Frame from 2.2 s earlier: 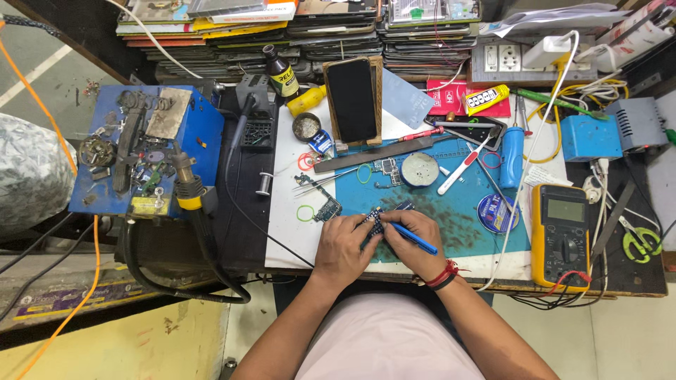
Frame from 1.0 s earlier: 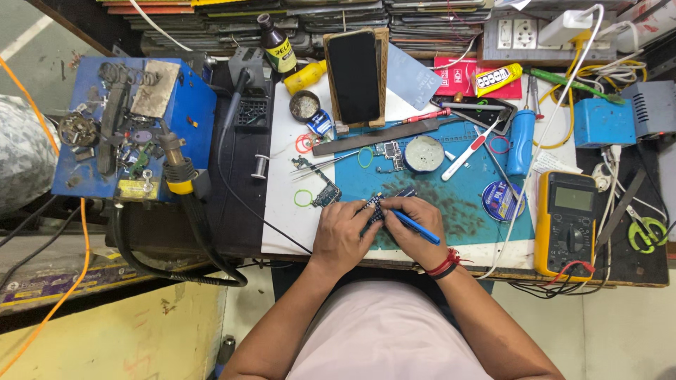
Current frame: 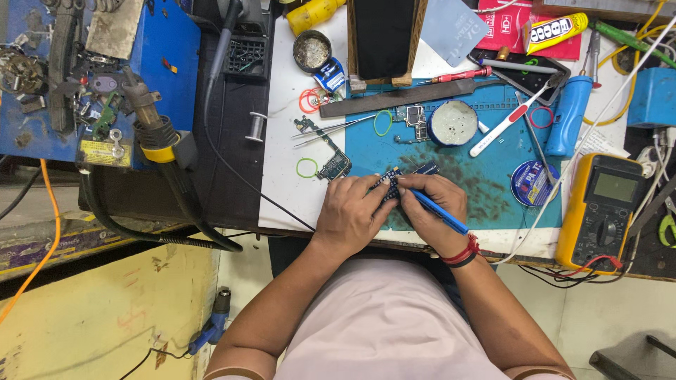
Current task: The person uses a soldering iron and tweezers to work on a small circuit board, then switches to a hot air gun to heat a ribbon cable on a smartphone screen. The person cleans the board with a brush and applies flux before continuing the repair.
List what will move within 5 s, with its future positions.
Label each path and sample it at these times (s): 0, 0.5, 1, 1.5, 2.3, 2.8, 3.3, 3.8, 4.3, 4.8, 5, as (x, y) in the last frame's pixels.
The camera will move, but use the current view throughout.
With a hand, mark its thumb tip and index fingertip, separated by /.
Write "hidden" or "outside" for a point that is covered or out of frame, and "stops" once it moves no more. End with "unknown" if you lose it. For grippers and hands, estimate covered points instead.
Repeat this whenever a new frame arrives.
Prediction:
blue utility knife: (437, 210) (439, 209) (440, 210) (437, 210) (440, 210) (438, 213) (493, 174) (508, 154) (508, 165) stops
white and red toothbrush: (512, 118) (512, 118) (512, 118) (512, 118) (512, 118) (512, 118) (512, 118) (512, 118) (514, 115) (432, 199) (424, 199)
left hand: (392, 204)/(386, 183) (393, 204)/(387, 183) (393, 204)/(387, 183) (393, 204)/(387, 182) (393, 203)/(387, 182) (393, 205)/(387, 184) (394, 205)/(391, 177) (387, 205)/(397, 187) (391, 206)/(384, 170) stops
right hand: (403, 190)/(402, 179) (404, 189)/(403, 179) (404, 189)/(403, 180) (404, 188)/(403, 180) (404, 189)/(403, 180) (404, 190)/(403, 181) (465, 186)/(470, 206) (493, 177)/(512, 182) (515, 104)/(542, 88) (438, 214)/(428, 203) (425, 208)/(417, 197)

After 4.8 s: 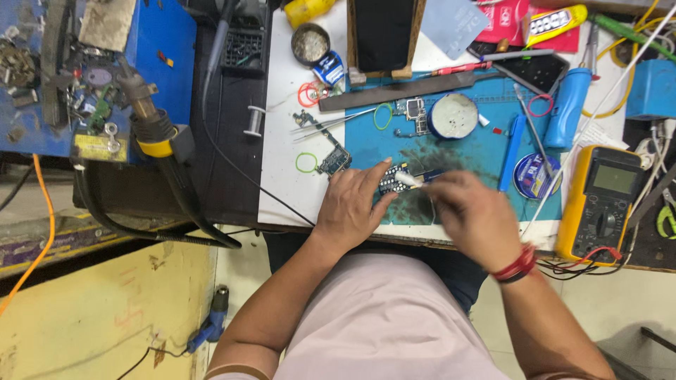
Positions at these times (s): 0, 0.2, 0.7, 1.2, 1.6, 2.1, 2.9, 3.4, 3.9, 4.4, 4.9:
blue keypad circuit board: (404, 178) (406, 178) (405, 181) (409, 178) (407, 178) (411, 177) (403, 178) (389, 168) stops
white and red toothbrush: (435, 191) (428, 190) (431, 190) (433, 192) (425, 194) (422, 200) (444, 187) (438, 204) (428, 185) (426, 197) (425, 188)
right hand: (442, 206)/(431, 195) (429, 200)/(421, 189) (433, 200)/(420, 188) (431, 201)/(420, 195) (426, 204)/(416, 195) (424, 208)/(411, 199) (439, 190)/(439, 179) (430, 210)/(420, 202) (432, 191)/(422, 184) (429, 203)/(416, 196) (425, 192)/(417, 186)

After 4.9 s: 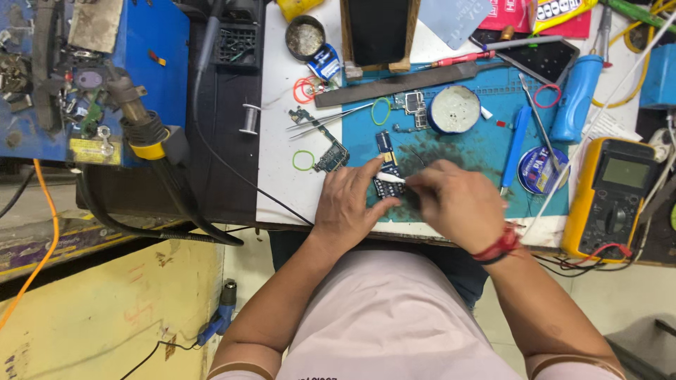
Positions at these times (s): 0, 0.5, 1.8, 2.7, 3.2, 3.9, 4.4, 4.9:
white and red toothbrush: (420, 185) (468, 174) (509, 128) stops
right hand: (420, 189)/(413, 183) (463, 180)/(459, 170) outside (421, 222)/(424, 216) (421, 222)/(425, 215) (420, 223)/(423, 216) (425, 215)/(429, 208) (425, 214)/(428, 208)

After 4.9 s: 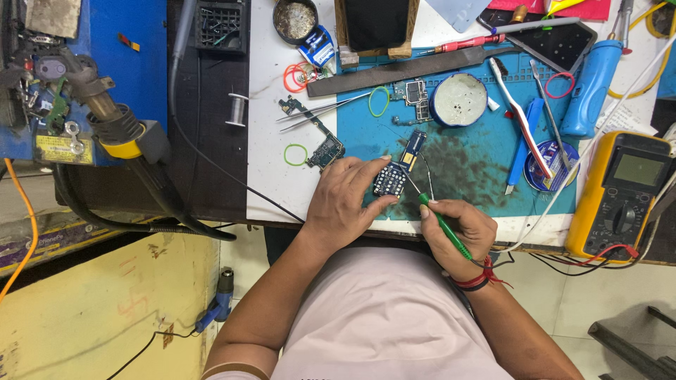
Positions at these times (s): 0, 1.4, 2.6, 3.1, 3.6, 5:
round blue tin with whitish top: (459, 100) (459, 100) (459, 100) (459, 100) (459, 100) (605, 26)
left hand: (395, 202)/(385, 157) (395, 202)/(385, 157) (392, 199)/(385, 161) (388, 199)/(389, 164) (378, 197)/(382, 162) (385, 191)/(377, 158)
right hand: (427, 210)/(430, 204) (425, 209)/(430, 203) outside outside unknown

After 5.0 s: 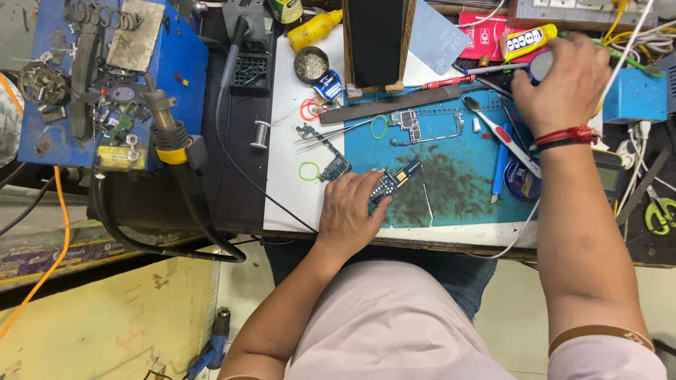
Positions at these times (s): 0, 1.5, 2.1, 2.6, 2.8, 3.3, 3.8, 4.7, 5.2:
blue keypad circuit board: (394, 180) (330, 162) (315, 160) stops
round blue tin with whitish top: (543, 69) (581, 58) stops
black phone screen with ribbon cable: (505, 82) (512, 69) (505, 120) (408, 183) (405, 182) (416, 179) (419, 181) (412, 177) (407, 178)
grey pen-shaped tool: (496, 69) (514, 61) (519, 70) stops
left hand: (387, 201)/(379, 172) (346, 174)/(333, 153) (413, 177)/(401, 126) (372, 211)/(372, 188) (384, 207)/(376, 184) (402, 208)/(400, 177) (397, 210)/(391, 183) (408, 202)/(405, 185) (422, 212)/(417, 192)
right hand: (524, 82)/(543, 64) (520, 91)/(531, 77) (539, 140)/(542, 142) (438, 213)/(439, 203) (432, 206)/(433, 196) (418, 195)/(415, 180) (398, 215)/(404, 185) (416, 192)/(426, 175) (425, 186)/(432, 169)

